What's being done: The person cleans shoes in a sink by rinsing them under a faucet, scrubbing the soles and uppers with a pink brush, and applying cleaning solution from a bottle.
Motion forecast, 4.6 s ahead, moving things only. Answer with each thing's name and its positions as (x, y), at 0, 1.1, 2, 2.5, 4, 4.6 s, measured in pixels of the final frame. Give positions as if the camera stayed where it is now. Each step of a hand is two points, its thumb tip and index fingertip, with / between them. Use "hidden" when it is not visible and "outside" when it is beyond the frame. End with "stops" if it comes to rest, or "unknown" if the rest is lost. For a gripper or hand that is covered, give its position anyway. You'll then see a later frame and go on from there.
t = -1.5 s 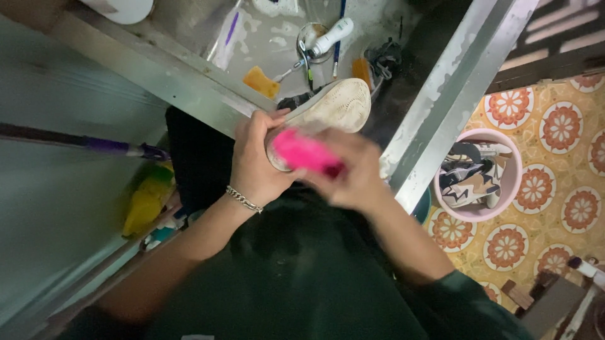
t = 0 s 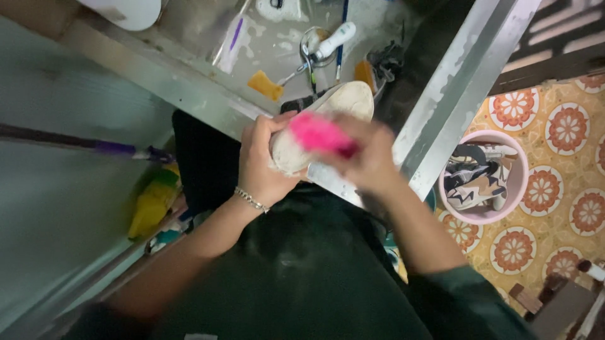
black sneaker with cream sole: (321, 122) (321, 124) (322, 125) (323, 124) (310, 131) (315, 131)
pink scrub brush: (321, 135) (317, 167) (328, 162) (307, 181) (314, 135) (368, 110)
right hand: (306, 161)/(319, 150) (309, 180)/(319, 162) (318, 179)/(326, 159) (307, 186)/(310, 166) (311, 161)/(309, 143) (342, 135)/(355, 124)

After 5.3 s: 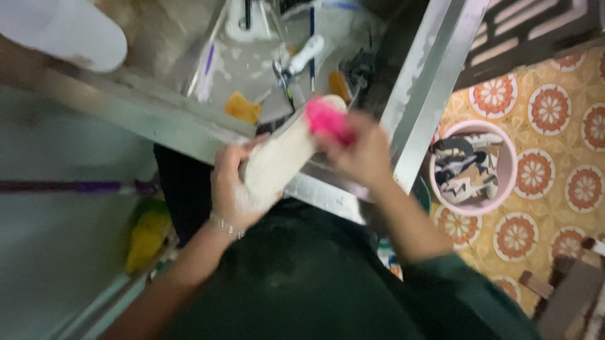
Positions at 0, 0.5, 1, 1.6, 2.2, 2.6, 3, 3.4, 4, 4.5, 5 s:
black sneaker with cream sole: (288, 151) (283, 171) (282, 169) (318, 96) (308, 104) (314, 84) (308, 90) (306, 93) (305, 83) (300, 92) (312, 90)
pink scrub brush: (329, 122) (335, 141) (305, 165) (410, 40) (386, 43) (312, 95) (341, 70) (335, 73) (315, 88) (342, 64) (358, 58)
left hand: (277, 186)/(252, 158) (277, 210)/(246, 189) (277, 222)/(238, 192) (306, 192)/(262, 146) (316, 42)/(346, 30) (294, 5)/(322, 17) (296, 16)/(313, 36) (291, 15)/(303, 42) (320, 53)/(295, 50) (307, 19)/(292, 44) (306, 24)/(304, 66)
right hand: (309, 142)/(325, 130) (316, 158)/(333, 142) (304, 166)/(307, 156) (367, 76)/(384, 30) (345, 68)/(377, 19) (298, 103)/(323, 83) (310, 90)/(329, 78) (306, 85)/(324, 75) (295, 96)/(319, 88) (310, 84)/(329, 84) (317, 78)/(343, 91)

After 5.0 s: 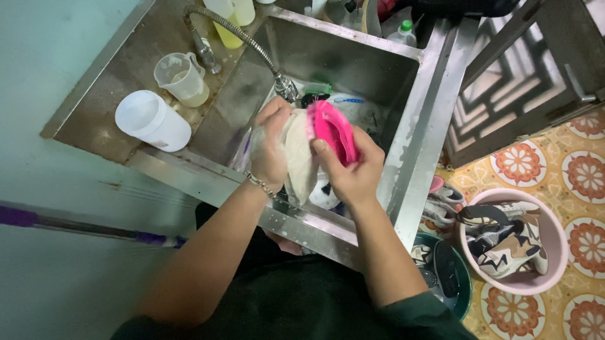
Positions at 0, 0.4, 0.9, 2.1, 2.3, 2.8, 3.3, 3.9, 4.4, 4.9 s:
black sneaker with cream sole: (300, 155) (299, 150) (292, 153) (290, 145) (290, 146) (280, 150) (289, 145) (287, 144) (291, 152) (286, 149)
pink scrub brush: (333, 133) (303, 163) (318, 148) (306, 174) (326, 153) (314, 169) (298, 184) (300, 186) (317, 162) (288, 184)
left hand: (292, 115)/(294, 140) (290, 112)/(295, 133) (283, 107)/(290, 127) (278, 102)/(285, 124) (266, 99)/(277, 116) (265, 106)/(274, 125) (274, 110)/(276, 129) (268, 109)/(271, 127) (275, 111)/(278, 129) (273, 112)/(273, 131)
right hand: (305, 147)/(325, 155) (290, 166)/(309, 166) (293, 164)/(307, 160) (287, 178)/(304, 174) (301, 167)/(313, 162) (290, 180)/(307, 173) (285, 189)/(301, 175) (284, 197)/(294, 183) (295, 174)/(309, 165) (271, 193)/(292, 177)

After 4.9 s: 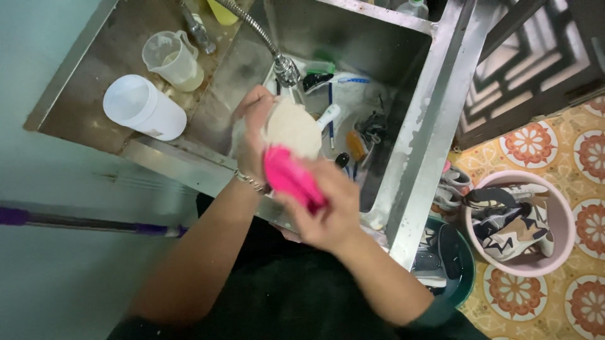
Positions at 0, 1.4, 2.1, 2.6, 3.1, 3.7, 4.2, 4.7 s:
black sneaker with cream sole: (291, 138) (228, 209) (267, 201) (274, 203) (276, 204) (280, 204) stops
pink scrub brush: (294, 178) (321, 183) (312, 180) (300, 194) (324, 172) (319, 184) (301, 206) (335, 184)
left hand: (276, 97)/(276, 118) (187, 233)/(190, 203) (253, 221)/(235, 192) (260, 223)/(243, 199) (267, 225)/(249, 202) (269, 227)/(250, 201) (269, 227)/(251, 202) (267, 226)/(246, 205)
right hand: (276, 187)/(297, 169) (316, 189)/(330, 181) (297, 199)/(304, 181) (291, 209)/(303, 200) (307, 192)/(317, 185) (302, 202)/(316, 197) (295, 210)/(307, 204) (315, 199)/(326, 194)

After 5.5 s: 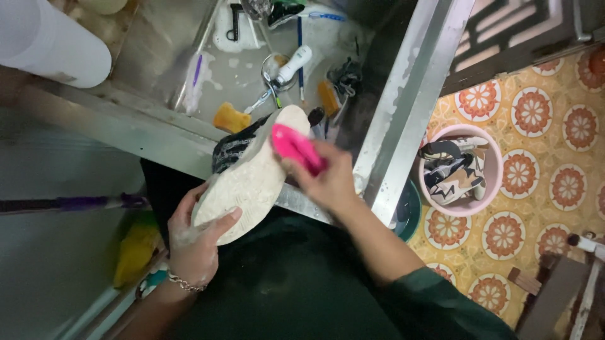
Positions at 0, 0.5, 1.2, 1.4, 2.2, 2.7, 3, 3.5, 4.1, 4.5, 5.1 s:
black sneaker with cream sole: (252, 174) (252, 171) (249, 172) (250, 172) (254, 172) (256, 167) (256, 167) (257, 167) (260, 165) (260, 165) (261, 159)
pink scrub brush: (298, 148) (314, 119) (292, 144) (305, 127) (304, 134) (277, 181) (280, 180) (295, 154) (301, 163) (298, 159) (291, 179)
left hand: (241, 211)/(213, 182) (242, 213)/(214, 183) (245, 215)/(218, 187) (245, 216)/(216, 188) (245, 213)/(216, 187) (249, 210)/(219, 186) (250, 209)/(220, 184) (251, 206)/(221, 182) stops
right hand: (293, 149)/(299, 133) (300, 130)/(307, 125) (284, 143)/(295, 137) (289, 136)/(297, 135) (291, 154)/(299, 148) (279, 193)/(284, 176) (282, 190)/(287, 176) (284, 178)/(296, 167) (289, 186)/(300, 174) (286, 183)/(297, 170) (279, 198)/(292, 182)

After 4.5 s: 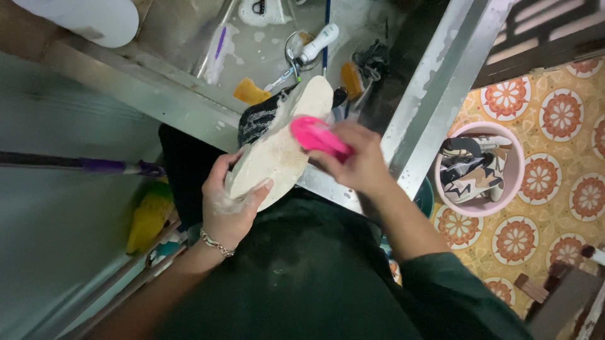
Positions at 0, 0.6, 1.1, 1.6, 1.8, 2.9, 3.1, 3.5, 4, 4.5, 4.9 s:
black sneaker with cream sole: (281, 142) (282, 135) (282, 134) (281, 138) (281, 134) (278, 133) (277, 136) (278, 129) stops
pink scrub brush: (320, 138) (311, 159) (307, 142) (292, 167) (314, 141) (306, 141) (287, 177) (295, 174) (302, 150) (273, 163) (266, 176)
right hand: (306, 162)/(318, 149) (297, 177)/(312, 162) (296, 162)/(313, 144) (281, 181)/(298, 167) (299, 163)/(315, 150) (291, 162)/(308, 146) (277, 189)/(292, 170) (279, 192)/(292, 175) (289, 170)/(304, 155) (267, 181)/(279, 161) (260, 189)/(271, 169)

